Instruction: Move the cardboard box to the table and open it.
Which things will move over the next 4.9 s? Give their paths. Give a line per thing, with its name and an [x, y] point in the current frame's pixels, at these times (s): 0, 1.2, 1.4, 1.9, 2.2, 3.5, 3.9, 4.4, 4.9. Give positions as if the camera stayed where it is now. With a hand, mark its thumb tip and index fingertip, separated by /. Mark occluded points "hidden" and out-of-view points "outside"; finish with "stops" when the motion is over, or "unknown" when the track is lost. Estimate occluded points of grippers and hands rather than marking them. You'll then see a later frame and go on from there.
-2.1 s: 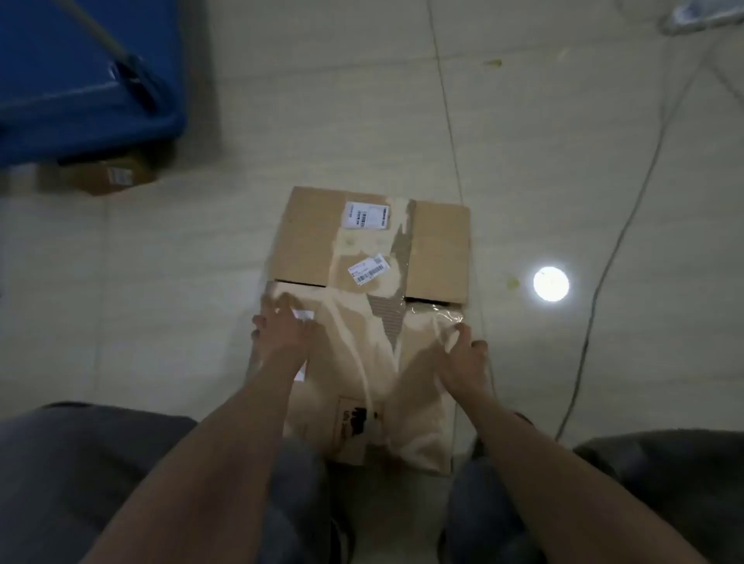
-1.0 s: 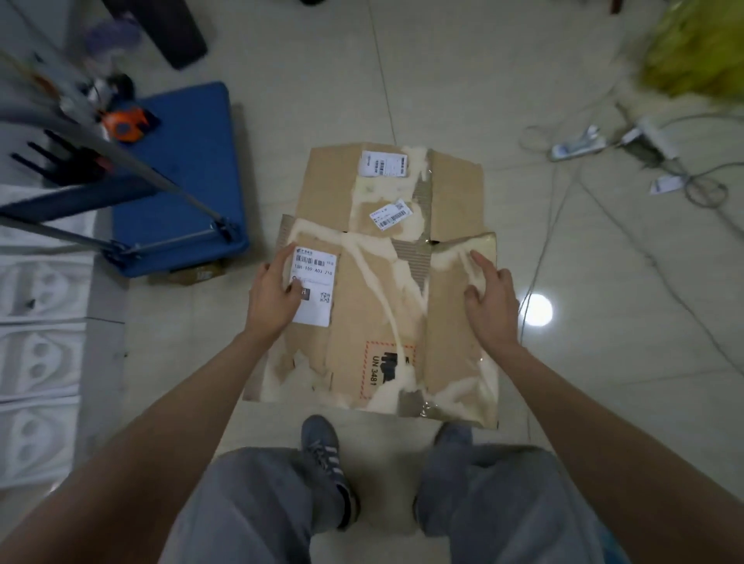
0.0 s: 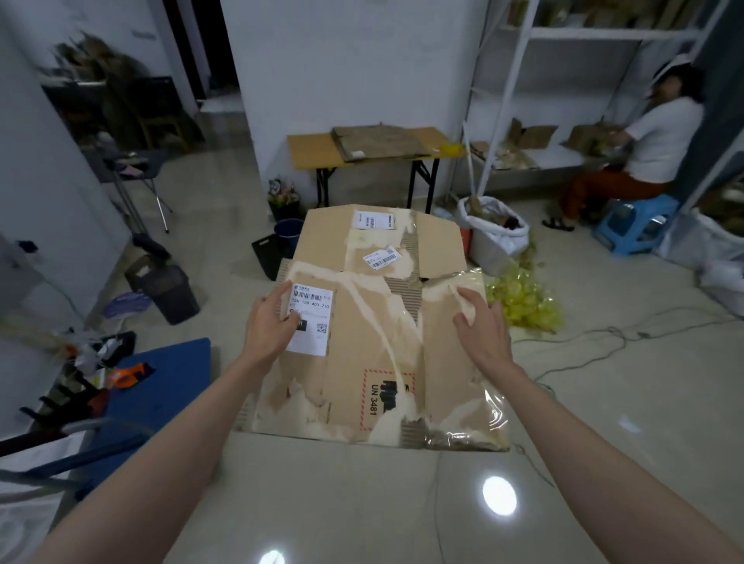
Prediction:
brown cardboard box with torn labels: [377, 320] [332, 156] [341, 139] [345, 116] [348, 107] [402, 109] [398, 111] [390, 119] [386, 130]
left hand: [295, 311]/[287, 279] [281, 149]/[277, 129] [295, 133]/[292, 116] [307, 112]/[303, 97] [314, 102]/[311, 90] [377, 106]/[372, 98] [375, 112]/[370, 106] [370, 121]/[364, 118] [369, 136]/[362, 131]
right hand: [460, 314]/[461, 288] [381, 148]/[384, 134] [385, 131]/[388, 119] [381, 108]/[384, 98] [379, 100]/[382, 91] [426, 104]/[429, 99] [419, 106]/[421, 102] [410, 116]/[409, 111] [407, 128]/[405, 126]

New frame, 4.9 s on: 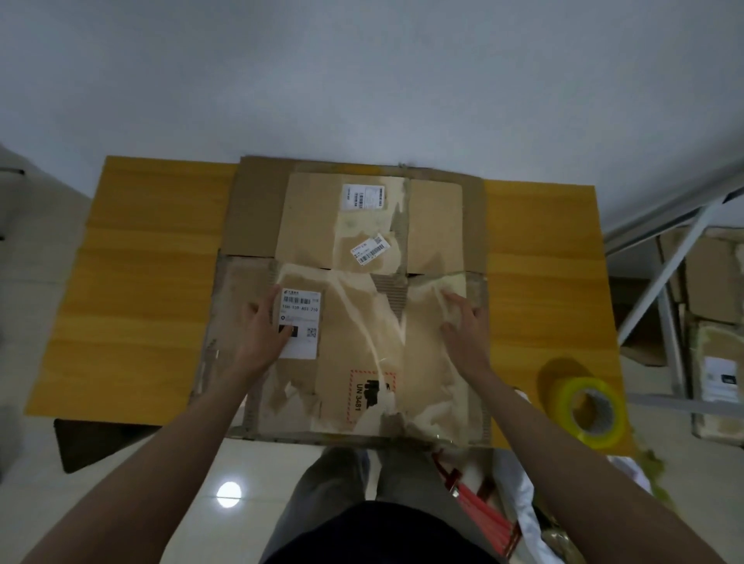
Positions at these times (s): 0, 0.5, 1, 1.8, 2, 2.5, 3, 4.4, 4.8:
brown cardboard box with torn labels: [367, 305] [370, 299] [373, 297] [372, 298] [372, 298] [391, 293] [440, 270] [383, 275] [382, 276]
left hand: [290, 326]/[277, 286] [365, 337]/[356, 305] [469, 355]/[432, 333] [448, 344]/[427, 307] [433, 337]/[420, 296] [356, 252]/[364, 260] [231, 71]/[239, 74] [234, 228]/[227, 184] [343, 300]/[338, 253]
right hand: [447, 324]/[448, 292] [464, 341]/[457, 322] [470, 343]/[457, 344] [451, 330]/[445, 331] [449, 324]/[447, 318] [508, 295]/[496, 290] [671, 344]/[647, 330] [572, 263]/[573, 228] [564, 258]/[574, 227]

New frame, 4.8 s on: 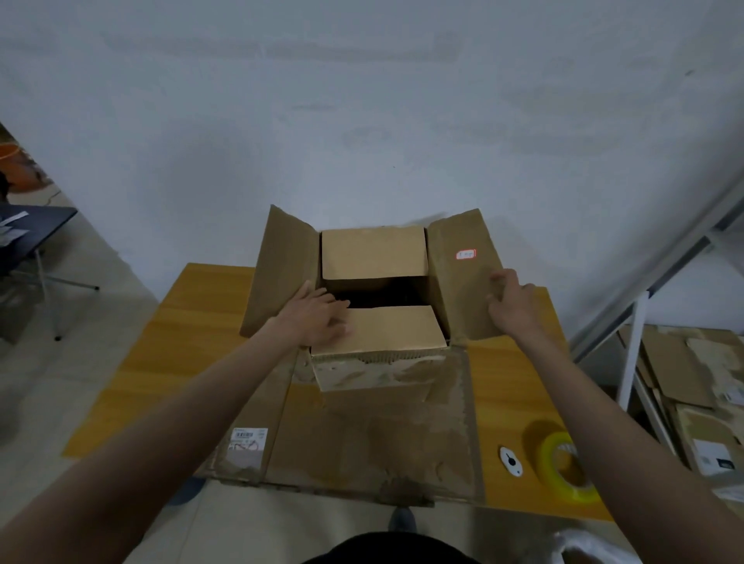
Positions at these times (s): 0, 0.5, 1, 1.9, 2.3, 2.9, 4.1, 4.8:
left hand: [350, 322]/[349, 297] [364, 295]/[355, 296] [356, 290]/[349, 238] [351, 244]/[342, 263] [352, 253]/[339, 271] [364, 285]/[349, 256] [381, 295]/[367, 263] [520, 387]/[522, 344]
right hand: [492, 293]/[495, 275] [492, 290]/[494, 270] [489, 288]/[500, 248] [440, 281]/[439, 239] [387, 295]/[405, 249] [378, 303]/[391, 276] [405, 305]/[413, 278] [576, 413]/[589, 378]

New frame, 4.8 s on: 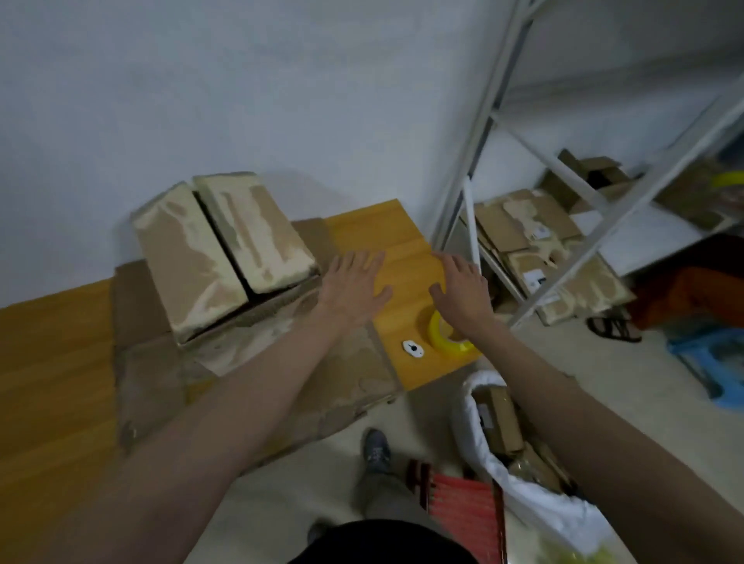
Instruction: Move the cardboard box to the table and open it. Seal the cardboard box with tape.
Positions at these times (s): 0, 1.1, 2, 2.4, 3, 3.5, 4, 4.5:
yellow packing tape roll: [451, 331] [453, 316] [370, 288] [325, 304] [258, 248] [242, 212] [253, 182] [236, 185]
left hand: [391, 282]/[381, 247] [400, 295]/[391, 280] [334, 253]/[328, 236] [313, 299]/[280, 249] [206, 203]/[235, 182] [207, 179]/[207, 174] [185, 149]/[182, 145] [178, 144]/[167, 133]
right hand: [436, 283]/[437, 253] [439, 332]/[448, 327] [378, 283]/[372, 282] [323, 292]/[326, 290] [276, 258]/[273, 246] [253, 205]/[261, 205] [233, 156]/[248, 171] [220, 163]/[229, 173]

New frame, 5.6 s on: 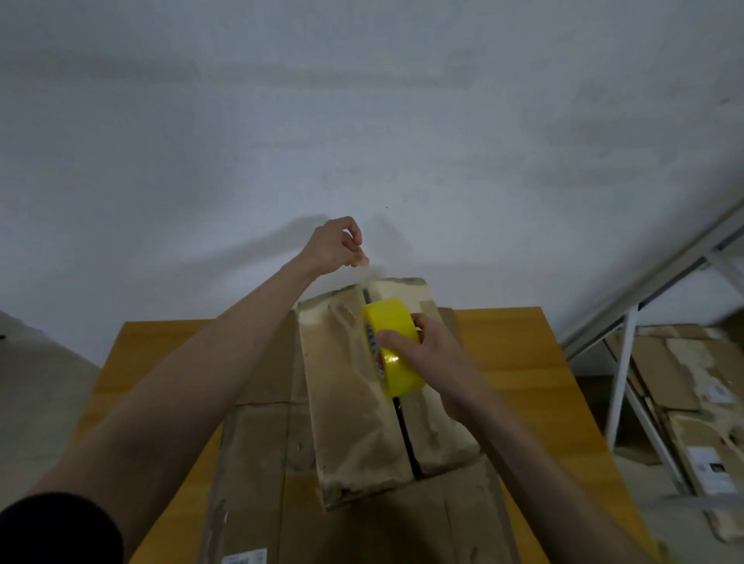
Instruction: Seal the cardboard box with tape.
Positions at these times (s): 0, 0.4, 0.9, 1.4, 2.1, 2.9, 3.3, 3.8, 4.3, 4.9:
brown cardboard box with torn labels: [384, 390] [387, 392] [390, 394] [388, 396] [379, 414] [367, 421] [364, 422] [360, 426] [371, 441] [362, 435]
yellow packing tape roll: [393, 347] [387, 335] [384, 331] [386, 332] [380, 337] [377, 400] [369, 412] [364, 419] [395, 495] [396, 506]
left hand: [362, 265]/[355, 248] [347, 281]/[353, 269] [360, 288]/[355, 278] [371, 285]/[366, 292] [348, 302]/[341, 306] [334, 316]/[343, 302] [328, 372]/[341, 323] [327, 381]/[339, 326] [334, 396]/[350, 343] [339, 434]/[358, 372]
right hand: [381, 326]/[390, 322] [375, 303]/[386, 309] [370, 301]/[382, 305] [371, 308]/[380, 313] [372, 333]/[384, 316] [355, 382]/[385, 343] [345, 405]/[373, 355] [348, 423]/[380, 371] [383, 511]/[415, 438] [382, 500]/[414, 443]

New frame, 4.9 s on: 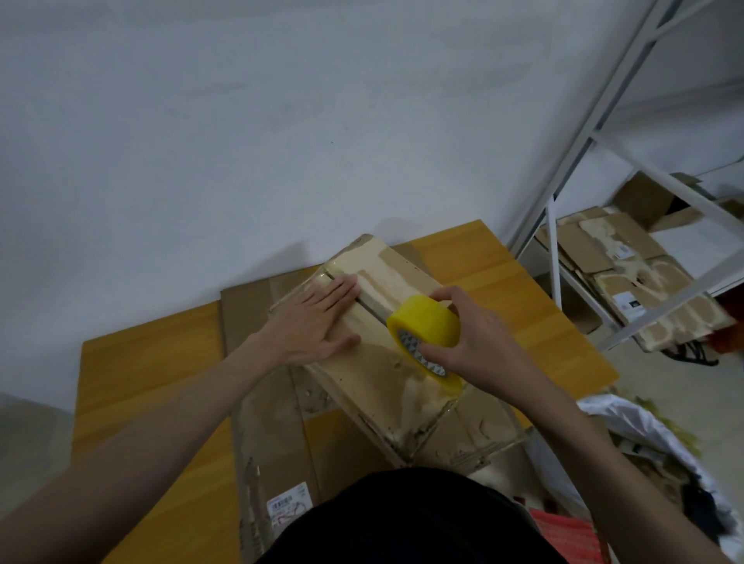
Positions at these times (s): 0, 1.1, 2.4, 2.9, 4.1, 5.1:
brown cardboard box with torn labels: [372, 343] [377, 342] [401, 347] [412, 351] [406, 337] [398, 325]
yellow packing tape roll: [427, 343] [438, 347] [474, 353] [530, 405] [534, 416] [467, 403]
left hand: [357, 332]/[356, 281] [383, 356]/[388, 306] [418, 382]/[420, 327] [426, 381]/[424, 322] [447, 395]/[448, 329] [419, 387]/[442, 331]
right hand: [415, 342]/[426, 294] [430, 347]/[442, 297] [474, 373]/[496, 335] [518, 396]/[536, 372] [520, 415]/[534, 388] [463, 435]/[482, 403]

